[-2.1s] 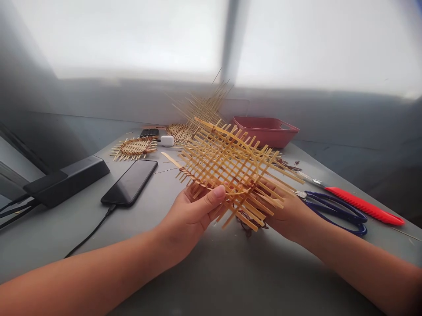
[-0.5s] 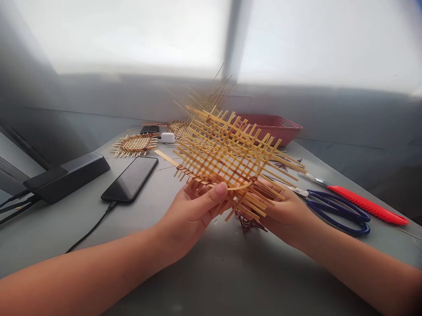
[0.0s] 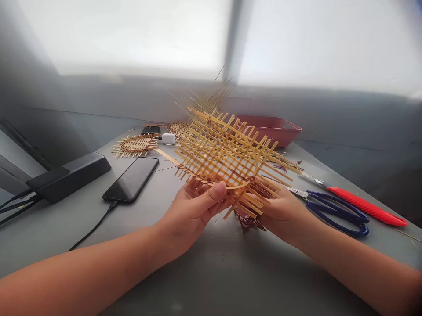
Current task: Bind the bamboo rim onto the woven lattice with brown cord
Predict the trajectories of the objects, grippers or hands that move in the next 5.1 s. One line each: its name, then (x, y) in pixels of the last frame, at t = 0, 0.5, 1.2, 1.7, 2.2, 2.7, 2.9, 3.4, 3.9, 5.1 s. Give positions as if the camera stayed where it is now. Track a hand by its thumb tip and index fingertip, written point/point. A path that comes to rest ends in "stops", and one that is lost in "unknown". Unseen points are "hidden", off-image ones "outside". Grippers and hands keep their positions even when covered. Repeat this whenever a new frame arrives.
woven bamboo lattice with U-shaped rim: (226, 159) (214, 155) (210, 158) (209, 161) (209, 157) (208, 156) (211, 156) (210, 158) (212, 160) (198, 168)
brown cord: (249, 222) (245, 214) (242, 211) (246, 216) (242, 213) (241, 212) (244, 212) (244, 213) (244, 213) (234, 206)
left hand: (228, 181)/(228, 180) (219, 176)/(209, 179) (242, 194)/(240, 176) (245, 195)/(248, 175) (237, 191)/(239, 180) (234, 191)/(230, 176) (240, 196)/(242, 192) (241, 196)/(240, 184) (241, 197)/(242, 192) (219, 184)/(215, 178)
right hand: (235, 194)/(237, 191) (275, 156)/(275, 163) (243, 186)/(235, 190) (245, 183)/(240, 187) (243, 180)/(240, 185) (241, 182)/(236, 184) (243, 182)/(238, 185) (243, 181)/(240, 187) (242, 180)/(238, 186) (259, 168)/(264, 174)

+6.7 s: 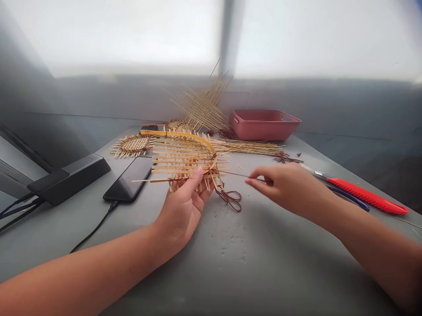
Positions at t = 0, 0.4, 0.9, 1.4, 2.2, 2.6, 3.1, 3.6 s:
woven bamboo lattice with U-shaped rim: (188, 160) (192, 162) (190, 161) (192, 162) (197, 164) (200, 165) (207, 164) (215, 164)
brown cord: (231, 195) (232, 195) (232, 196) (233, 196) (253, 168) (237, 197) (236, 203) (238, 203)
left hand: (203, 167)/(201, 153) (206, 171)/(206, 161) (205, 170)/(206, 159) (208, 172)/(209, 165) (210, 172)/(212, 163) (220, 175)/(221, 159) (225, 183)/(233, 182) (230, 184)/(237, 180)
right hand: (248, 179)/(255, 185) (306, 116)/(287, 141) (248, 172)/(252, 172) (298, 123)/(285, 141) (286, 130)/(270, 136) (267, 148)/(253, 168) (239, 190)/(235, 194) (243, 190)/(235, 197)

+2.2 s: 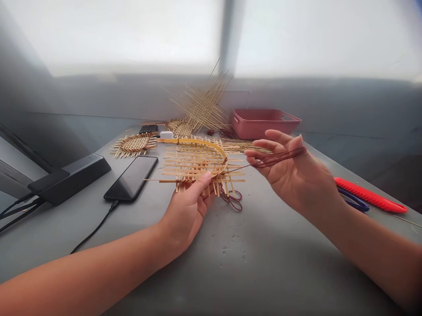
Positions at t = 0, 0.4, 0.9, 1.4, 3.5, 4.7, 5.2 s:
woven bamboo lattice with U-shaped rim: (198, 163) (202, 164) (209, 163) (216, 163) (194, 159) (197, 158) (194, 157)
brown cord: (254, 167) (239, 195) (237, 202) (239, 202) (255, 186) (259, 173) (296, 158)
left hand: (211, 171)/(213, 162) (222, 174)/(223, 158) (226, 182)/(235, 181) (231, 183)/(238, 179) (207, 169)/(206, 164) (208, 168)/(207, 165) (204, 168)/(205, 164)
right hand: (288, 129)/(271, 134) (269, 147)/(255, 167) (240, 189)/(237, 193) (244, 189)/(236, 196) (316, 119)/(293, 134) (263, 162)/(263, 165) (339, 132)/(343, 129)

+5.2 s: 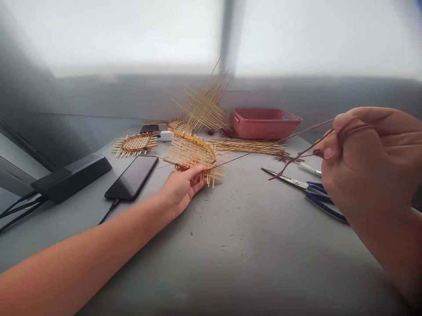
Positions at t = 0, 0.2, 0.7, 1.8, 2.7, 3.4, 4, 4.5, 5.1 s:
woven bamboo lattice with U-shaped rim: (193, 156) (200, 160) (210, 168) stops
brown cord: (293, 156) (287, 162) (260, 182) (229, 209) (239, 205) (246, 227) (239, 221) (245, 223) (268, 200)
left hand: (203, 167)/(204, 163) (210, 170)/(210, 165) (208, 173)/(179, 150) (217, 166)/(220, 182) (240, 191)/(232, 208) (236, 209)/(210, 225) (227, 220)/(211, 229) (230, 199)/(209, 215) (201, 165)/(201, 174)
right hand: (337, 130)/(340, 127) (317, 134)/(318, 131) (262, 167)/(268, 172) (246, 198)/(238, 193) (252, 192)/(248, 198) (246, 192)/(248, 201) (243, 198)/(238, 204) (232, 188)/(241, 194) (253, 182)/(260, 200)

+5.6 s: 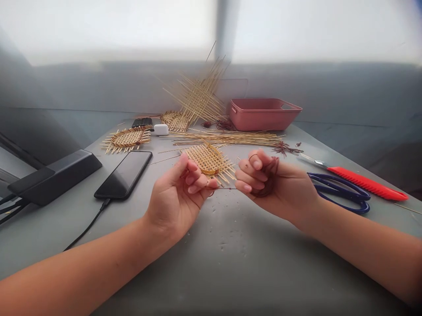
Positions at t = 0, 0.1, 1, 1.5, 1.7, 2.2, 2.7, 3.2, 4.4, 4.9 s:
brown cord: (231, 189) (231, 195) (231, 195) (245, 197) (249, 192) (218, 213) (218, 214) (224, 214) (222, 206) (223, 208)
left hand: (190, 152)/(192, 170) (198, 150)/(199, 173) (208, 153)/(203, 172) (224, 163)/(210, 197) (247, 183)/(227, 223) (210, 169)/(204, 188) (143, 161)/(127, 151) (147, 163)/(133, 152) (120, 172)/(120, 165) (123, 168)/(119, 158)
right hand: (253, 152)/(264, 169) (244, 156)/(256, 175) (255, 155)/(272, 166) (280, 127)/(284, 153) (237, 176)/(235, 178) (228, 191)/(232, 204) (234, 184)/(237, 197) (239, 185)/(241, 198) (246, 174)/(245, 187) (247, 173)/(248, 188)

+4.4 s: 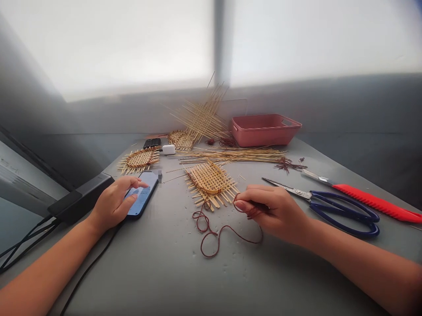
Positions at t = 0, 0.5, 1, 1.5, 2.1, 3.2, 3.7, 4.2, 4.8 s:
woven bamboo lattice with U-shaped rim: (210, 180) (210, 180) (210, 180) (209, 182) (211, 156) (204, 154) (179, 152) (191, 150) (192, 152)
brown cord: (220, 231) (220, 232) (223, 232) (216, 232) (223, 230) (215, 234) (212, 227) (234, 219) (232, 223)
left hand: (135, 195)/(136, 190) (138, 195)/(136, 186) (203, 200)/(198, 198) (203, 207)/(198, 207) (207, 180)/(210, 185) (208, 186)/(208, 190) (185, 171)/(186, 173) (191, 177)/(193, 182) (196, 181)/(197, 182)
right hand: (239, 202)/(240, 212) (239, 201)/(243, 214) (240, 193)/(237, 195) (227, 199)/(230, 206) (241, 182)/(247, 188) (214, 209)/(209, 200) (222, 209)/(223, 198) (266, 211)/(249, 210) (242, 195)/(236, 199)

